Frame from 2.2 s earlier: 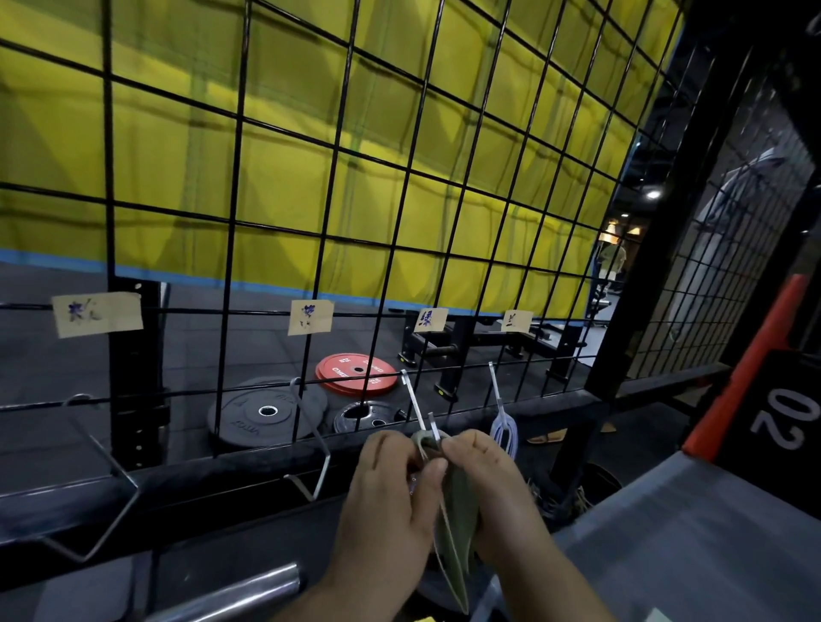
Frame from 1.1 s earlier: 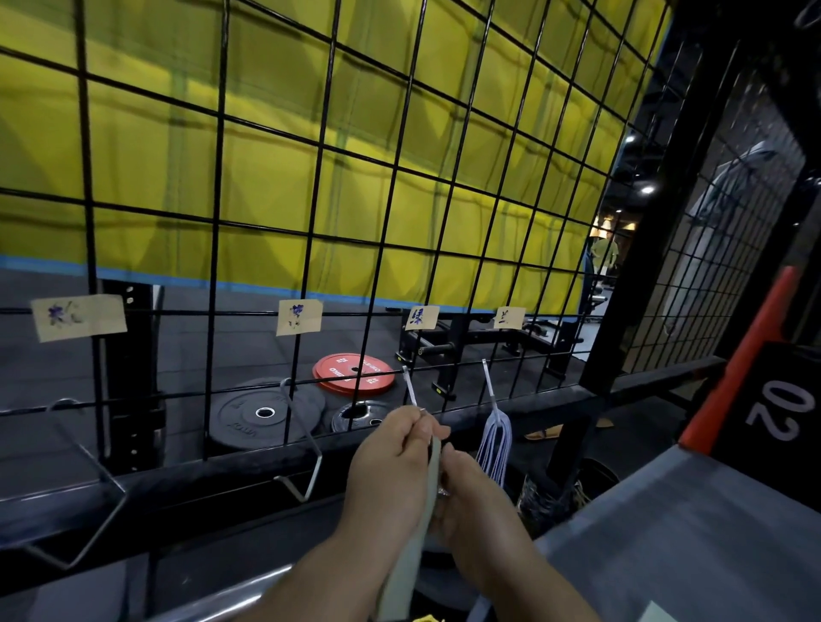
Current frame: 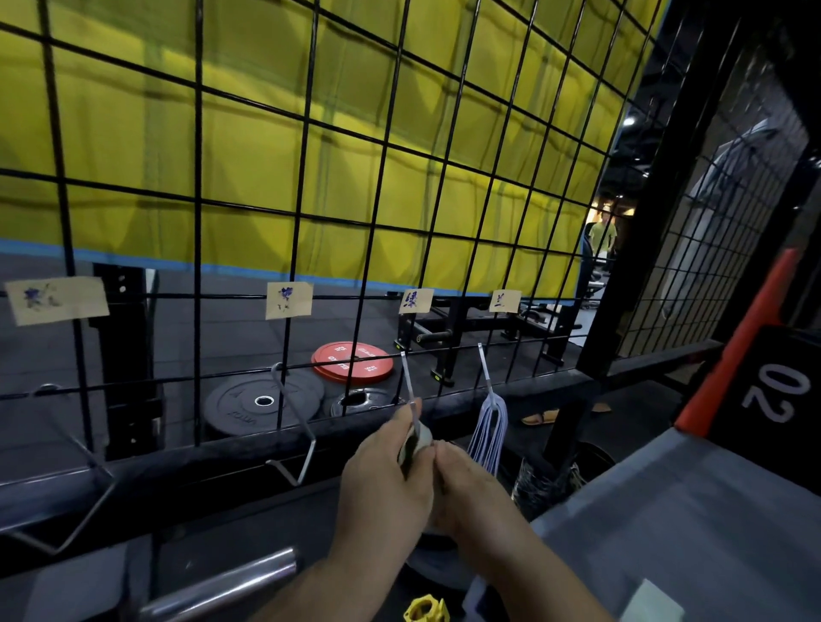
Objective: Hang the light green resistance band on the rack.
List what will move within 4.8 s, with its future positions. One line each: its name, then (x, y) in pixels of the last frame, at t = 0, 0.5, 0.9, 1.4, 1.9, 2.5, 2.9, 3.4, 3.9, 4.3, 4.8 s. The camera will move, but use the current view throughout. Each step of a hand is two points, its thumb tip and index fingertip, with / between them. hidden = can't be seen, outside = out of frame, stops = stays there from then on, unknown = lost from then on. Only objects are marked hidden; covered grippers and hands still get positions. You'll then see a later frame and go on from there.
light green resistance band: (418, 446) (446, 504) (441, 479) (436, 520) (425, 497) (424, 508) (424, 499) stops
light green resistance band: (652, 604) (652, 604) (652, 604) (652, 604) (652, 604) (652, 604) (652, 604) (652, 604) (652, 604) (652, 604) outside
left hand: (429, 442)/(422, 393) (415, 411)/(433, 409) (401, 411)/(425, 423) (423, 433)/(424, 421) (428, 487)/(418, 504) (423, 512)/(412, 528) (421, 536)/(418, 527) (424, 534)/(421, 535) (470, 588)/outside outside outside/(581, 593)
right hand: (429, 448)/(398, 452) (425, 447)/(410, 465) (428, 435)/(431, 470) (420, 463)/(400, 496) (430, 496)/(410, 513) (425, 523)/(420, 554) (423, 532)/(423, 561) (426, 525)/(425, 559) (487, 572)/(504, 611) outside/(623, 615) (629, 599)/outside

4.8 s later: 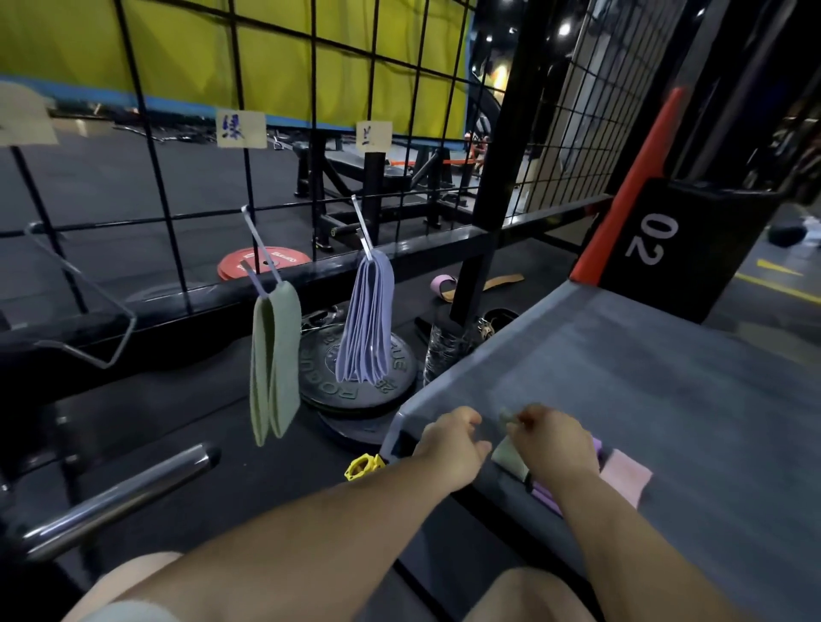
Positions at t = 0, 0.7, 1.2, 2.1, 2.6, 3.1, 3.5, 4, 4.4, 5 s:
light green resistance band: (511, 449) (391, 373) (201, 330) (152, 278) (197, 313) (200, 325) (227, 337) (256, 350) (247, 346) (240, 341)
left hand: (488, 439)/(475, 417) (441, 386)/(397, 374) (313, 364)/(297, 375) (230, 295)/(224, 283) (248, 317)/(251, 258) (270, 327)/(243, 251) (283, 310)/(269, 249) (279, 323)/(276, 258) (282, 313)/(282, 262) (274, 310)/(284, 257)
right hand: (512, 411)/(524, 426) (434, 336)/(446, 353) (326, 342)/(360, 327) (234, 246)/(230, 252) (275, 274)/(261, 283) (297, 285)/(291, 314) (290, 284)/(276, 302) (309, 302)/(292, 302) (291, 301)/(275, 305) (300, 301)/(274, 302)

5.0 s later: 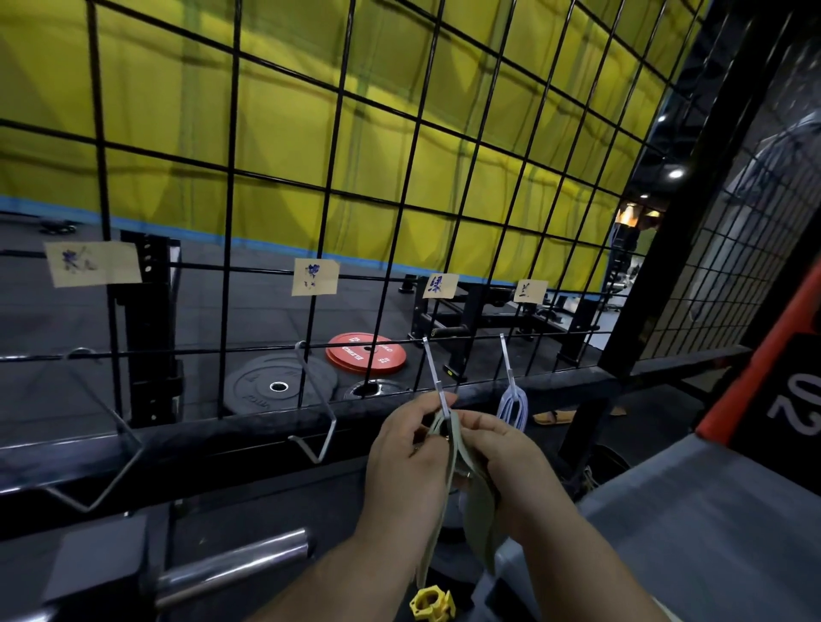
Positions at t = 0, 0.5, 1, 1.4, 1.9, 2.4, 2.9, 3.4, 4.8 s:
light green resistance band: (464, 487) (441, 432) (439, 432) (441, 443) (440, 453) (437, 464) (441, 472) (438, 479) (435, 477)
left hand: (437, 435)/(462, 394) (454, 429)/(452, 391) (447, 444)/(426, 395) (442, 460)/(430, 419) (447, 466)/(436, 452) (436, 484)/(431, 485) (446, 513)/(432, 510) (444, 519)/(438, 519) (555, 612)/(544, 617)
right hand: (453, 427)/(430, 422) (441, 443)/(418, 449) (437, 458)/(414, 459) (445, 459)/(420, 456) (443, 487)/(415, 491) (439, 507)/(413, 526) (445, 521)/(432, 546) (440, 513)/(432, 534) (582, 595)/(579, 601)

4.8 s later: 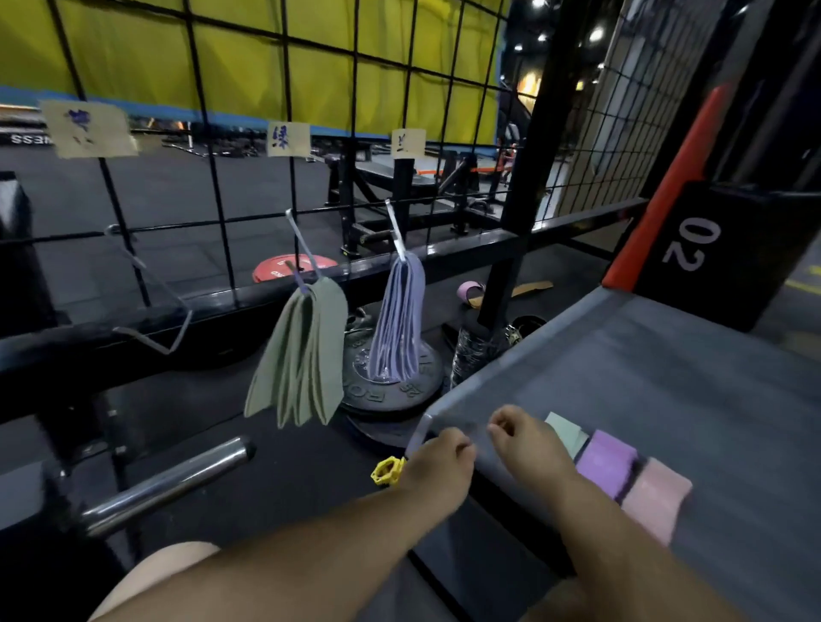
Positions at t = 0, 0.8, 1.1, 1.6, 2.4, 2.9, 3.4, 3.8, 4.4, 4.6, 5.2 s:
light green resistance band: (566, 435) (570, 425) (543, 413) (537, 397) (411, 403) (267, 395) (193, 279) (224, 277) (259, 305) (262, 307) (276, 336)
left hand: (469, 442)/(463, 449) (516, 458)/(533, 428) (526, 444)/(528, 401) (543, 427)/(530, 380) (439, 401)/(412, 383) (325, 340)/(313, 346) (259, 287)/(271, 280) (266, 268)/(277, 268) (290, 297)/(295, 252) (291, 294)/(288, 246) (297, 320)/(309, 270)
right hand: (492, 425)/(491, 430) (552, 440)/(541, 438) (530, 407)/(534, 425) (527, 392)/(534, 406) (433, 349)/(451, 365) (337, 329)/(376, 333) (301, 284)/(308, 271) (282, 244)/(275, 245) (308, 258)/(300, 260) (314, 262)/(305, 265) (323, 279)/(322, 286)

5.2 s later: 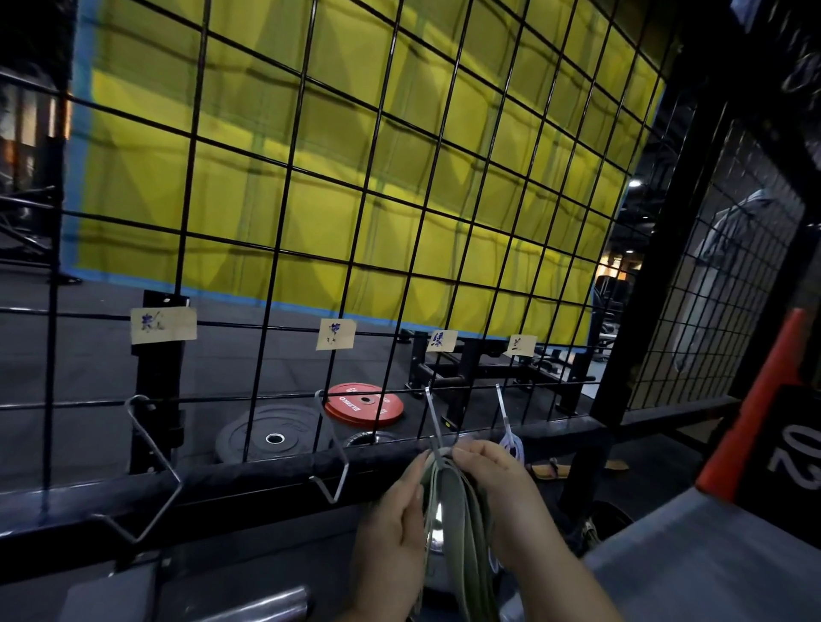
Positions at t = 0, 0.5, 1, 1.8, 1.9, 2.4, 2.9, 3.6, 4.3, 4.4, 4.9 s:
light green resistance band: (459, 526) (457, 526) (444, 511) (452, 517) (452, 521) (469, 550) (456, 544) (447, 507) (445, 499) (445, 498) (439, 507)
left hand: (421, 486)/(445, 447) (437, 481)/(448, 435) (437, 493)/(440, 440) (437, 475)/(445, 436) (440, 479)/(444, 439) (445, 481)/(448, 448) (439, 468)/(451, 449) (432, 491)/(442, 468) (462, 500)/(468, 510) (469, 518)/(471, 517) (457, 525)/(453, 528)
right hand: (450, 454)/(447, 459) (464, 460)/(449, 461) (455, 458)/(444, 446) (449, 491)/(445, 449) (448, 490)/(446, 447) (462, 467)/(444, 463) (445, 482)/(444, 471) (453, 477)/(448, 479) (456, 506)/(435, 520) (455, 513)/(433, 517) (450, 543)/(422, 543)

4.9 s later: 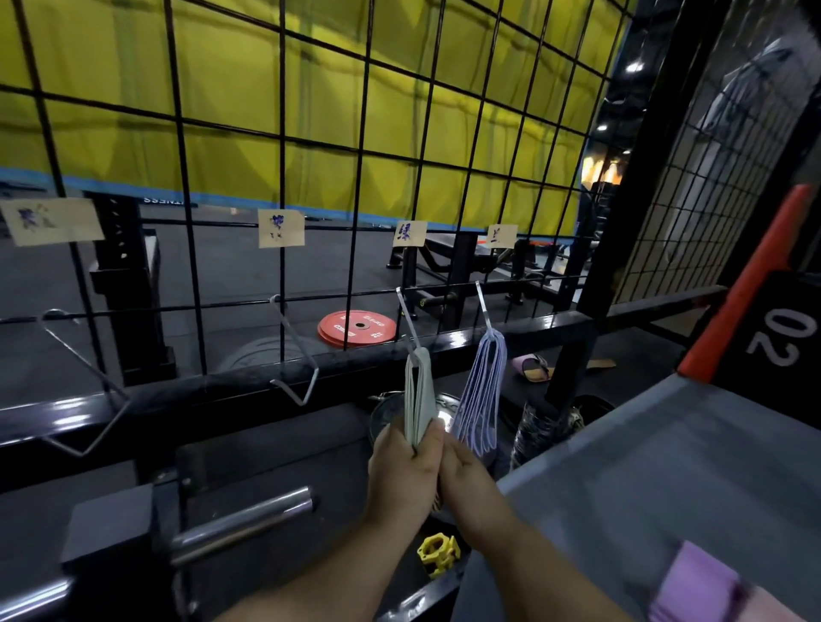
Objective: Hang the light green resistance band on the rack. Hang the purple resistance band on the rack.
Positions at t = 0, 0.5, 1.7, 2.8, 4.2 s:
light green resistance band: (419, 404) (420, 404) (414, 433) stops
purple resistance band: (695, 585) (695, 585) (695, 585) (746, 600) (560, 550)
left hand: (439, 419)/(435, 422) (439, 429)/(431, 426) (443, 484)/(455, 489) (659, 602)/(672, 584) (560, 537)/(534, 453)
right hand: (433, 436)/(407, 439) (434, 455)/(412, 455) (447, 493)/(444, 523) (699, 587)/outside (537, 454)/(560, 481)

